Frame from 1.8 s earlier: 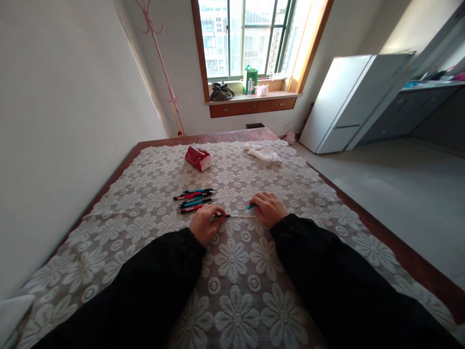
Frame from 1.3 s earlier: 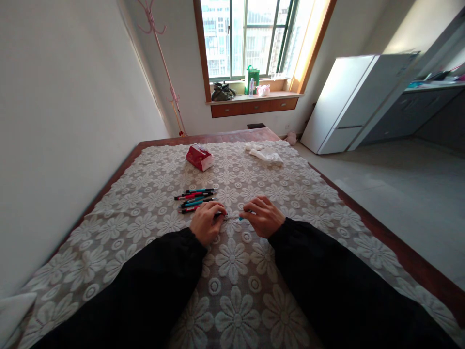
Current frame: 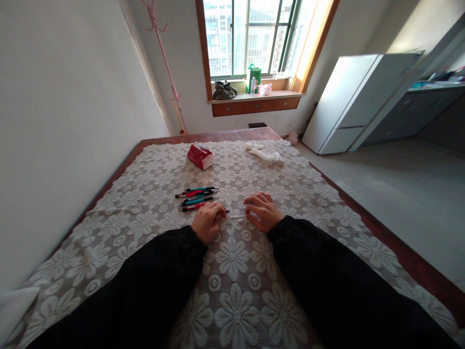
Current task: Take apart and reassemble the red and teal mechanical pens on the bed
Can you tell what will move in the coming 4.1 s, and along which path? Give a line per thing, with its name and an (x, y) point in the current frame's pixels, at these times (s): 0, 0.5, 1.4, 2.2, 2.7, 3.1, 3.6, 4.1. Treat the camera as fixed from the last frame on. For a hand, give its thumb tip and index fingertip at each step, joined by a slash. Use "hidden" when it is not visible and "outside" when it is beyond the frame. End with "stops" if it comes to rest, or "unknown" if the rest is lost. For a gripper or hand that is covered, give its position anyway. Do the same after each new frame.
left hand: (218, 216)/(225, 218) (224, 225)/(229, 219) (226, 222)/(229, 221) (226, 224)/(229, 221) (225, 219)/(227, 220) (225, 220)/(228, 220) (225, 219)/(228, 220) (229, 219)/(231, 220)
right hand: (248, 213)/(247, 215) (256, 205)/(249, 202) (252, 217)/(242, 214) (253, 215)/(249, 215) (252, 215)/(248, 215) (253, 215)/(248, 215) (252, 216)/(248, 215) (247, 217)/(243, 217)

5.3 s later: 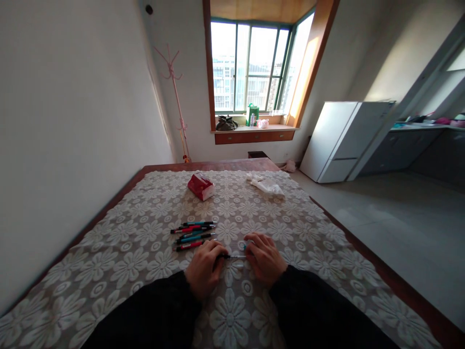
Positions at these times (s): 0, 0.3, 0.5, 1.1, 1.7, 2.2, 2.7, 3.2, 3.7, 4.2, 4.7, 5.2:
teal pen barrel: (246, 247) (246, 248) (246, 248) (246, 249) (246, 249) (245, 248) (246, 251) (241, 258) (236, 265) (234, 267) (236, 269) (239, 264)
black grip section of teal pen: (225, 256) (232, 262) (228, 254) (230, 265) hidden hidden hidden hidden (220, 270) (214, 270) (208, 270) (229, 266)
left hand: (222, 258)/(230, 256) (230, 263)/(236, 261) (226, 258)/(234, 254) (231, 267)/(236, 266) (228, 264)/(234, 265) (222, 267)/(233, 264) (231, 270)/(236, 267) (229, 269)/(228, 273) (227, 270)/(227, 273) (215, 276)/(229, 259) (201, 272)/(216, 258) (220, 268)/(224, 265)
right hand: (251, 254)/(246, 255) (243, 257)/(241, 259) (242, 258)/(241, 254) (238, 267)/(240, 265) (240, 264)/(241, 264) (240, 261)/(242, 264) (236, 267)/(237, 268) (240, 262)/(239, 258) (237, 266)/(236, 267) (237, 271)/(229, 267) (238, 270)/(231, 270) (240, 265)/(234, 263)

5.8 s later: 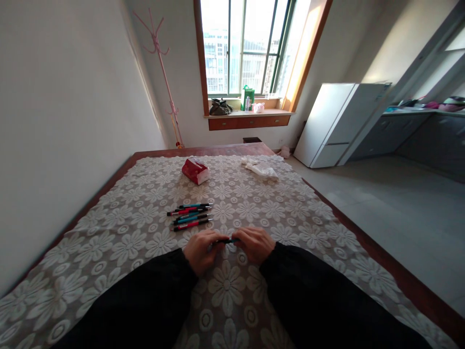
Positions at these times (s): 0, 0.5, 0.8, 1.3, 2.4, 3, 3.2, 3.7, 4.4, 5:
teal pen barrel: (235, 240) (233, 240) (232, 239) (234, 238) (234, 239) (235, 236) (236, 225) (235, 230) (235, 228) (251, 209)
black grip section of teal pen: (225, 241) (225, 240) (225, 239) (226, 238) (226, 240) (226, 237) (220, 229) (219, 231) (222, 233) (240, 207)
red pen barrel: (193, 225) (193, 225) (193, 225) (193, 225) (193, 225) (193, 225) (193, 225) (193, 225) (193, 225) (201, 230)
left hand: (223, 244)/(231, 241) (224, 242)/(229, 239) (224, 242)/(229, 239) (224, 239)/(224, 238) (222, 237)/(219, 250) (220, 235)/(218, 249) (215, 228)/(214, 243) (214, 227)/(207, 245) (218, 232)/(216, 249) (204, 227)/(208, 221)
right hand: (235, 241)/(233, 241) (234, 240)/(234, 239) (234, 239)/(235, 241) (235, 238)/(237, 241) (234, 239)/(239, 243) (236, 237)/(239, 234) (249, 220)/(244, 221) (244, 232)/(242, 228) (255, 220)/(246, 225) (263, 215)/(262, 213)

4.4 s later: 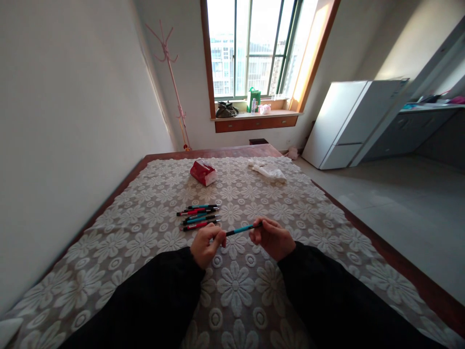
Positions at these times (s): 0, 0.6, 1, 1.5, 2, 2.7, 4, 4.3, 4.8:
teal pen barrel: (243, 229) (258, 211) (272, 206) (268, 210) stops
black grip section of teal pen: (230, 234) (247, 208) (272, 200) (264, 202) stops
red pen barrel: (201, 225) (209, 230) (215, 233) (224, 238) (242, 235) (240, 241) (240, 239) (240, 239) (244, 239)
black grip section of red pen: (211, 222) (211, 222) (212, 222) (213, 222) (230, 233) (227, 242) stops
left hand: (226, 232)/(224, 249) (212, 227)/(215, 222) (213, 225)/(217, 222) (217, 221)/(215, 220) (233, 238)/(224, 235) (233, 241)/(230, 240) stops
right hand: (263, 221)/(254, 226) (270, 217)/(270, 214) (269, 215)/(274, 223) (271, 217)/(274, 224) (246, 238)/(246, 240) (244, 239)/(245, 240) (243, 241)/(244, 239) (244, 241)/(244, 239) (248, 240)/(241, 237)

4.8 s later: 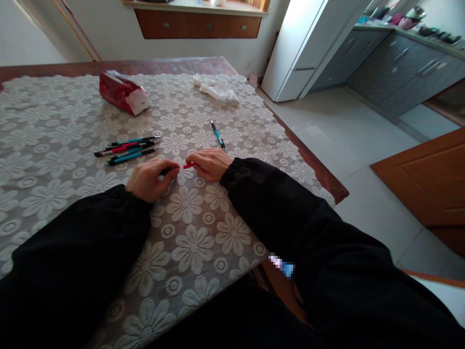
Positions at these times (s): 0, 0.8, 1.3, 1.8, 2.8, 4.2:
black grip section of red pen: (167, 172) (166, 172) (164, 173) (164, 171) (158, 176) (169, 176)

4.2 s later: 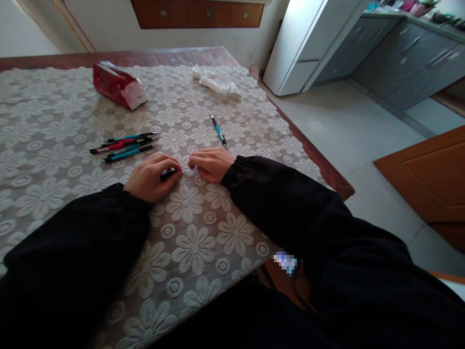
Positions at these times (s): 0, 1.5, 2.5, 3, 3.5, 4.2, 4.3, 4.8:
black grip section of red pen: (169, 174) (174, 162) stops
right hand: (200, 168)/(192, 171) (199, 159)/(193, 164) (197, 168)/(199, 166) (195, 173)/(184, 169) (203, 161)/(196, 163) (204, 165)/(200, 165) stops

